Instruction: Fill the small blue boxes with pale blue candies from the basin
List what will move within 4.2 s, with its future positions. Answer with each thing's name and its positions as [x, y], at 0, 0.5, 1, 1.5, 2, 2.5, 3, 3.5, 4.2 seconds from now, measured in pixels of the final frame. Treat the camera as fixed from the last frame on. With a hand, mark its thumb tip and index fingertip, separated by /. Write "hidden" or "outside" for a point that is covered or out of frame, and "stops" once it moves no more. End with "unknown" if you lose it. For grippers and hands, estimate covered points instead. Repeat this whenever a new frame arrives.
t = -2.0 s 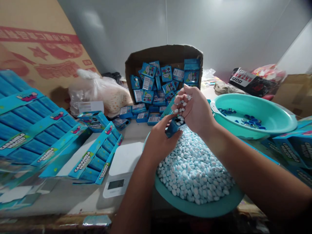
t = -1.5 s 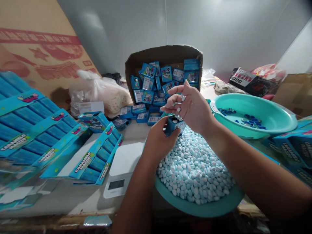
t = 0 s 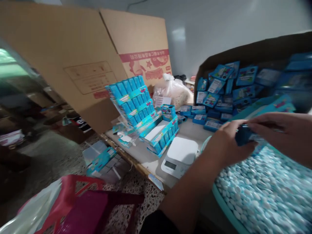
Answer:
small blue candy box: [249, 138] [242, 136] [245, 132] [251, 132] [249, 130] [235, 118] [182, 141] stops
left hand: [258, 143]/[249, 121] [252, 141]/[245, 134] [255, 135]/[244, 127] [260, 137]/[247, 131] [260, 142]/[251, 129] [237, 125]/[226, 118] [184, 144]/[178, 139] [164, 164]/[162, 156] [166, 175]/[167, 170]
right hand: [247, 126]/[245, 126] [251, 125]/[248, 103] [270, 119]/[248, 116] [282, 108]/[267, 116] [260, 128]/[253, 99] [282, 103]/[278, 93] outside/[296, 85] [246, 126]/[230, 129] [246, 125]/[241, 134]

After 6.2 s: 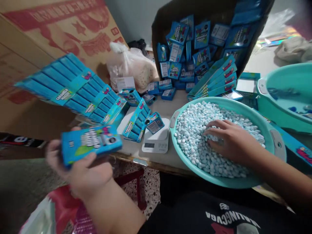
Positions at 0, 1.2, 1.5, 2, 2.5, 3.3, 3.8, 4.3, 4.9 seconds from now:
small blue candy box: [155, 124] [154, 122] [153, 117] [180, 113] [174, 109] [151, 124] [152, 124] [152, 124] [173, 109]
small blue candy box: [92, 144] [238, 106] [236, 108] stops
left hand: [106, 151]/[77, 140] [157, 126]/[140, 118] [161, 119]/[149, 115] [179, 115]/[189, 110] [175, 116]/[180, 104] [156, 126]/[143, 117] [127, 131]/[121, 120] [148, 128]/[135, 117] [172, 119]/[184, 115]
right hand: [210, 138]/[204, 134] [249, 106]/[259, 95] [249, 105]/[259, 96] [249, 106]/[253, 99] [249, 106]/[251, 101] [248, 107]/[252, 103] [244, 109]/[253, 103] [245, 109]/[254, 102] [246, 106]/[251, 103]

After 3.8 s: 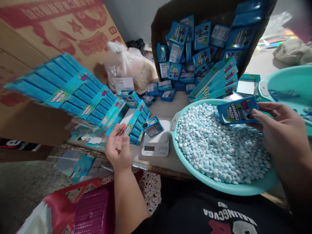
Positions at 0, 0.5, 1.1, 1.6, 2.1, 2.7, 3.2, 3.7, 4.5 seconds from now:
small blue candy box: [153, 127] [153, 127] [175, 113] [182, 112] [181, 107] [177, 113] [146, 126] stops
left hand: [127, 135]/[120, 124] [148, 131]/[134, 120] [174, 123]/[186, 119] [178, 117]/[191, 112] [178, 118]/[193, 115] [172, 121]/[183, 112] [150, 127]/[142, 123] [100, 151]/[98, 138] [131, 132]/[113, 125]

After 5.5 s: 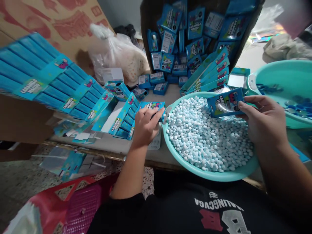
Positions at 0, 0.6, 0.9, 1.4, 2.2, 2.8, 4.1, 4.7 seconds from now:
small blue candy box: [152, 110] [144, 116] [144, 115] [144, 115] [158, 112] [154, 111] [140, 117] [140, 117]
left hand: [156, 118]/[165, 109] [142, 119]/[123, 110] [105, 128]/[100, 122] [113, 125]/[112, 121] [154, 120]/[161, 108] [149, 119]/[149, 108] [131, 119]/[119, 115] [127, 119]/[118, 116]

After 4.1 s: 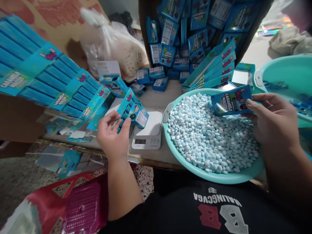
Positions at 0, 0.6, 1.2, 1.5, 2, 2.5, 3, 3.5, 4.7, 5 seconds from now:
small blue candy box: [139, 116] [139, 116] [139, 116] [138, 116] [162, 106] [142, 111] [141, 118] [141, 118] [94, 91] [108, 91]
left hand: [130, 118]/[117, 114] [125, 117]/[116, 114] [124, 118]/[117, 115] [142, 123]/[121, 111] [156, 116]/[167, 102] [146, 119]/[140, 112] [113, 125]/[97, 112] [81, 137]/[80, 127] [95, 78]/[79, 59] [101, 82]/[98, 82]
right hand: [245, 103]/[251, 98] [246, 100]/[252, 96] [245, 102]/[251, 98] [245, 103]/[251, 98] [246, 101]/[251, 98] [244, 102]/[250, 98] [241, 101]/[249, 97] [239, 104]/[254, 89] [240, 105]/[250, 96] [244, 104]/[249, 96]

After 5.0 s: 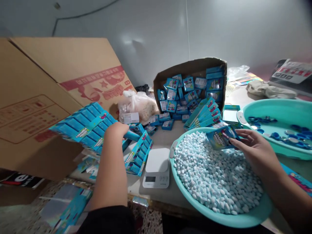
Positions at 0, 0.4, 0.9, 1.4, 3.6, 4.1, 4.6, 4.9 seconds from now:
small blue candy box: [223, 138] [223, 137] [221, 138] [220, 138] [200, 129] [198, 129] [192, 133] [196, 135]
left hand: [129, 130]/[126, 129] [127, 127]/[122, 126] [132, 126]/[130, 128] [139, 135]/[132, 135] [204, 135]/[199, 127] [202, 133]/[197, 124] [198, 137]/[191, 127] [200, 140]/[196, 128]
right hand: [228, 139]/[234, 132] [229, 139]/[232, 133] [229, 139]/[231, 135] [229, 138]/[231, 135] [206, 142]/[204, 152] [201, 135]/[193, 140] unknown

